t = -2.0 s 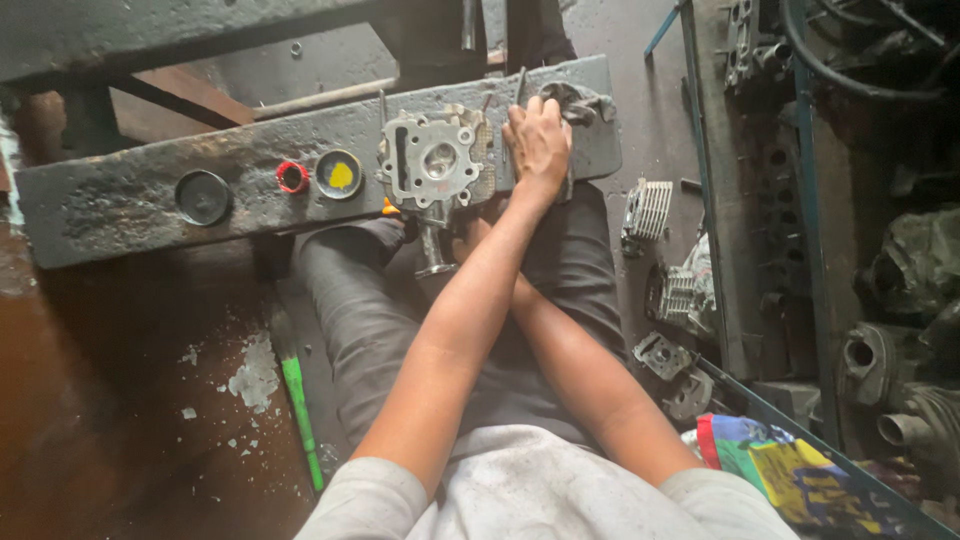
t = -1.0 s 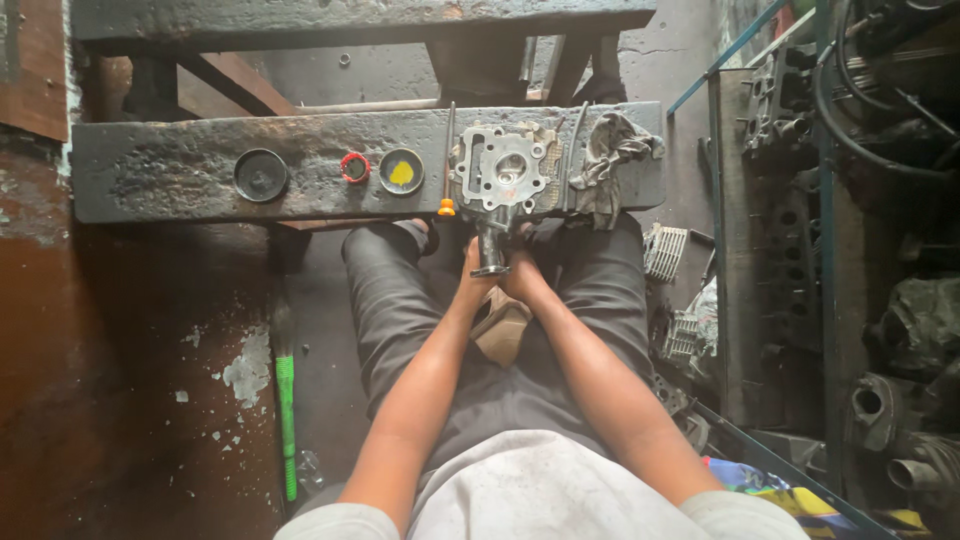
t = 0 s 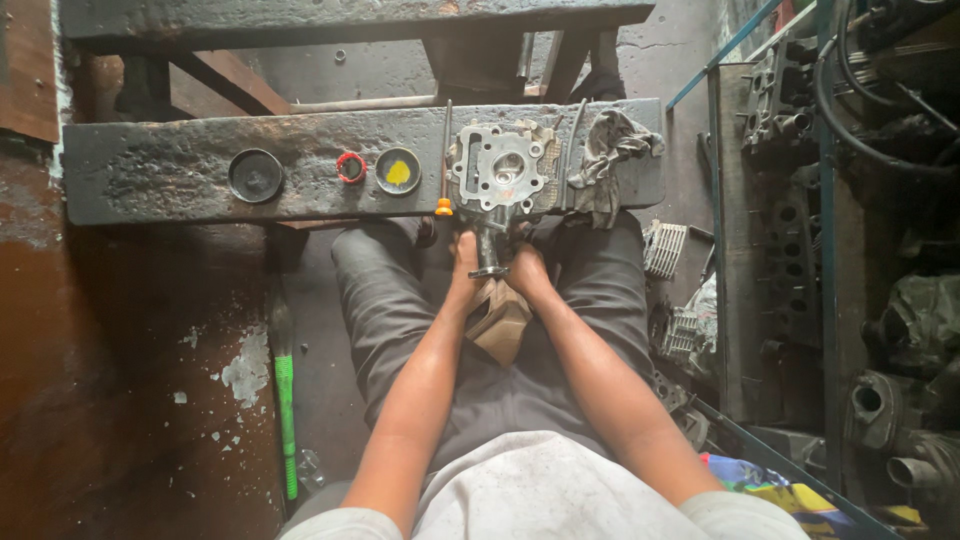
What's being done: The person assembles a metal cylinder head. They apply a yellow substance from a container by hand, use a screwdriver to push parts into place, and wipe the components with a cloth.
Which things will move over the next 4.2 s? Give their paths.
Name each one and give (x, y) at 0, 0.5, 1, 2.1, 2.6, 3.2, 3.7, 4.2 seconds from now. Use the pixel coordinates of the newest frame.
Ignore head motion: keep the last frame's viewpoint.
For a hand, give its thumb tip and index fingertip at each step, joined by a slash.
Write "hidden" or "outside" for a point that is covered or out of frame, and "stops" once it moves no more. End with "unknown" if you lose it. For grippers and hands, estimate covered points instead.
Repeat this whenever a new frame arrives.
right hand: (501, 262)/(508, 249) (506, 252)/(509, 245) (514, 228)/(504, 229) (495, 242)/(489, 244) (500, 233)/(493, 235) (500, 226)/(493, 229) (494, 218)/(486, 223) (484, 223)/(476, 229)

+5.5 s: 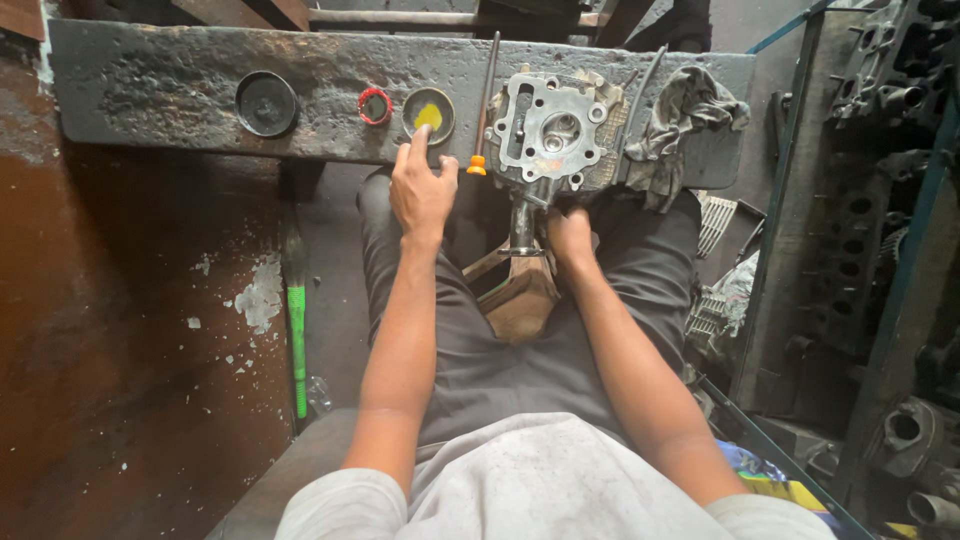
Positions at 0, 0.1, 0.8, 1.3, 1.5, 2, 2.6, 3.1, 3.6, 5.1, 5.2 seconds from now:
left hand: (445, 157)/(425, 123) (446, 155)/(427, 124) (446, 156)/(427, 126) (446, 158)/(428, 126) (448, 158)/(432, 126) (557, 194)/(548, 142) (549, 187)/(549, 139) (553, 182)/(549, 134) (553, 185)/(547, 140) stops
right hand: (558, 209)/(557, 201) (553, 208)/(551, 198) (541, 215)/(542, 206) (538, 218)/(541, 212) (540, 217)/(541, 208) (544, 213)/(540, 205) (545, 214)/(544, 200) (544, 212)/(542, 202) (542, 213)/(541, 199) (540, 215)/(543, 209) (540, 214)/(543, 208)

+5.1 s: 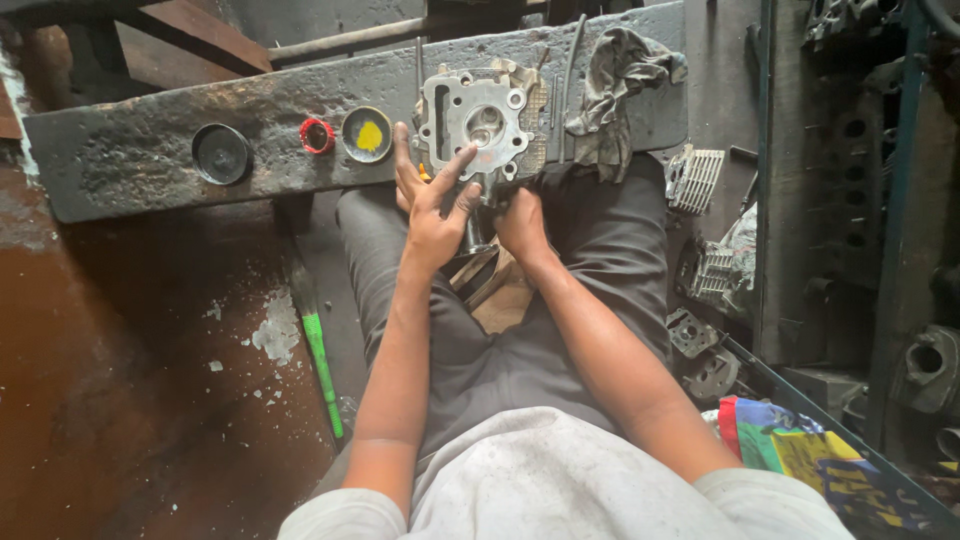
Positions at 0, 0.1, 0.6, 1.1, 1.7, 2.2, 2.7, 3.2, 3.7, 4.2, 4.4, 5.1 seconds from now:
grey cloth rag: (614, 93) (614, 93) (614, 93) (614, 93) (641, 84) (610, 101) stops
small metal engine valve: (482, 135) (478, 136) (477, 137) (483, 138) (481, 141) (482, 138) (485, 135) (491, 133) (494, 126) (493, 130) (494, 145) (482, 159)
left hand: (479, 188)/(471, 151) (479, 188)/(468, 149) (474, 188)/(472, 147) (477, 168)/(442, 93) (613, 116)/(612, 108) (528, 212)/(502, 198) (483, 229)/(482, 219) (482, 222)/(478, 218) (491, 199)/(497, 192) (492, 198)/(500, 202) (497, 226)/(501, 221) (486, 230)/(492, 231)
right hand: (498, 212)/(500, 205) (497, 211)/(499, 204) (495, 214)/(498, 210) (510, 200)/(501, 213) (504, 218)/(502, 212) (497, 221)/(501, 205) (484, 239)/(484, 218) (485, 242)/(494, 219) (492, 211)/(490, 205) (484, 219)/(483, 212) (494, 200)/(494, 195) (483, 217)/(484, 212)

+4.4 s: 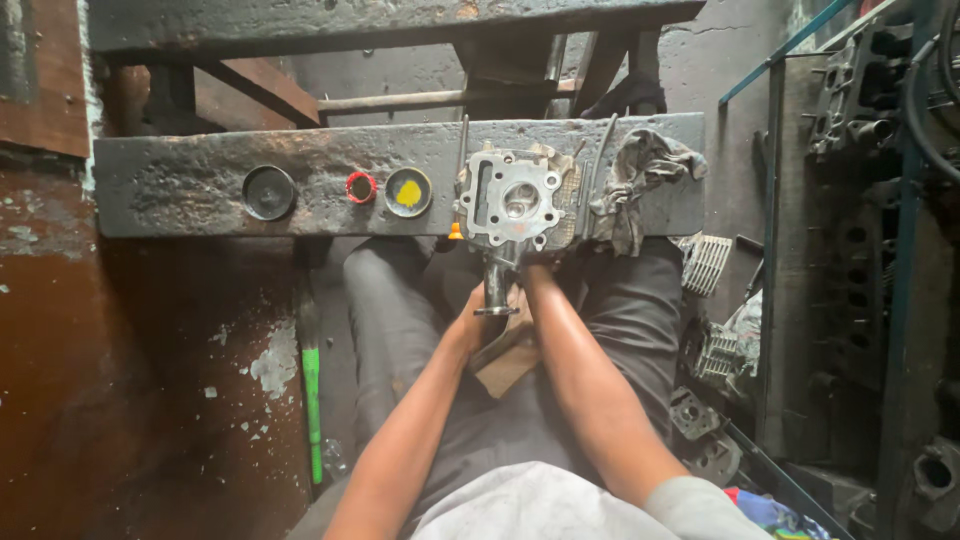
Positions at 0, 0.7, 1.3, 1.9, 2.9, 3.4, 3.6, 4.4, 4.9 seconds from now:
left hand: (514, 282)/(517, 278) (501, 283)/(507, 285) (495, 272)/(508, 282) (497, 254)/(511, 268) (506, 275)/(517, 282) (504, 279)/(503, 295) (492, 257)/(513, 268) (501, 261)/(514, 266) (507, 255)/(519, 263)
right hand: (512, 256)/(512, 251) (499, 271)/(500, 266) (505, 261)/(507, 257) (495, 281)/(498, 274) (510, 261)/(514, 258) (506, 261)/(510, 258) (489, 295)/(495, 287) (492, 282)/(498, 275) (492, 285)/(499, 275)

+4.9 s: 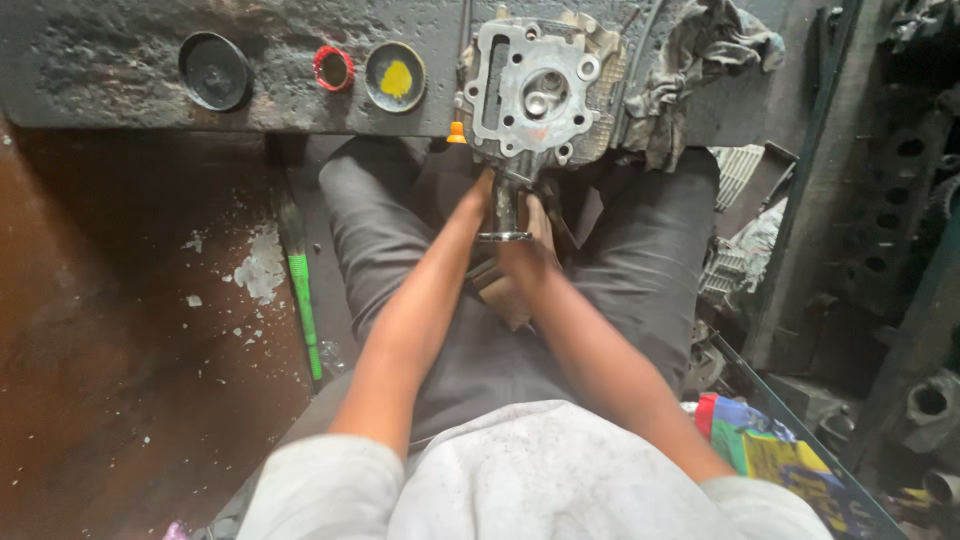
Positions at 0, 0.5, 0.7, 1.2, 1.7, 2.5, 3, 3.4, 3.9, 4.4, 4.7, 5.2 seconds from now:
grey cloth rag: (687, 75) (687, 75) (687, 75) (687, 75) (687, 75) (687, 75) (687, 75) (687, 75) (687, 75) (687, 75) (726, 48) (723, 58)
small metal engine valve: (538, 102) (539, 95) (547, 84) (554, 81) (550, 89) (538, 94) (536, 96) (532, 98) (530, 93) (536, 88) (527, 76) (529, 85)
left hand: (520, 168)/(532, 178) (505, 202)/(503, 203) (413, 137)/(392, 114) (416, 118)/(391, 78) (416, 122)/(393, 84) (528, 160)/(520, 104) (528, 160)/(528, 108) (529, 155)/(523, 100) (528, 157)/(528, 108) (557, 159)/(554, 66) (691, 118)/(717, 51) (739, 118)/(727, 67)
right hand: (499, 202)/(506, 191) (532, 168)/(533, 164) (557, 164)/(550, 160) (533, 182)/(530, 164) (527, 181)/(535, 170) (528, 177)/(528, 170) (539, 178)/(538, 157) (528, 179)/(527, 164) (530, 178)/(535, 159) (527, 175)/(529, 172) (533, 181)/(538, 177) (527, 186)/(536, 174)

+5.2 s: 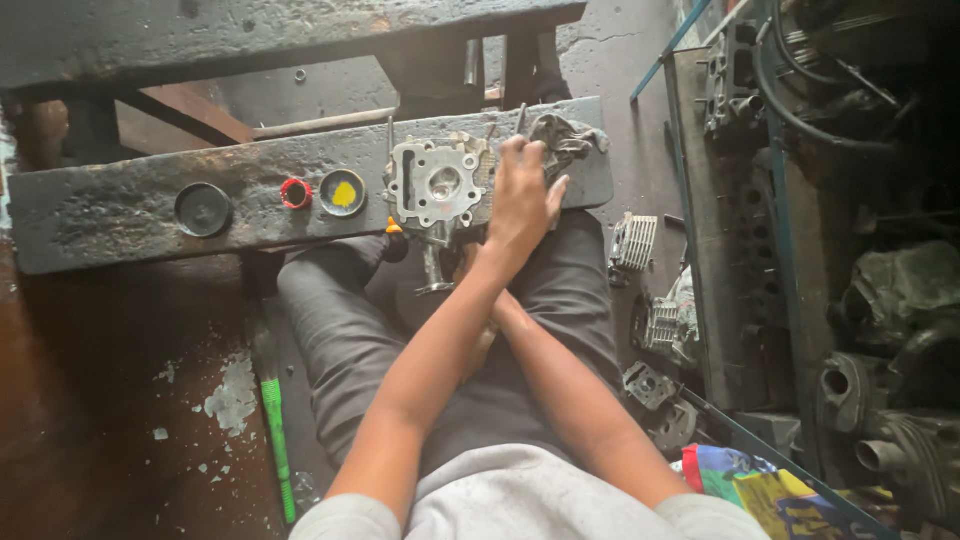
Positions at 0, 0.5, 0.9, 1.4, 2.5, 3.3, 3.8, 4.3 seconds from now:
small metal engine valve: (442, 189) (439, 183) (462, 177) (459, 181) (454, 203) (450, 200) (458, 207) (457, 206)
left hand: (563, 178)/(542, 149) (414, 271)/(413, 267) (451, 261)/(447, 255) (454, 261)/(438, 257) (456, 253)/(462, 259) (452, 246)/(461, 253) (451, 256)/(463, 259) (444, 269)/(459, 270)
right hand: (457, 263)/(464, 253) (454, 264)/(455, 250) (447, 279)/(439, 267) (463, 269)/(474, 250) (444, 273)/(449, 270) (440, 276)/(449, 275) (447, 269)/(455, 270) (453, 258)/(459, 260)

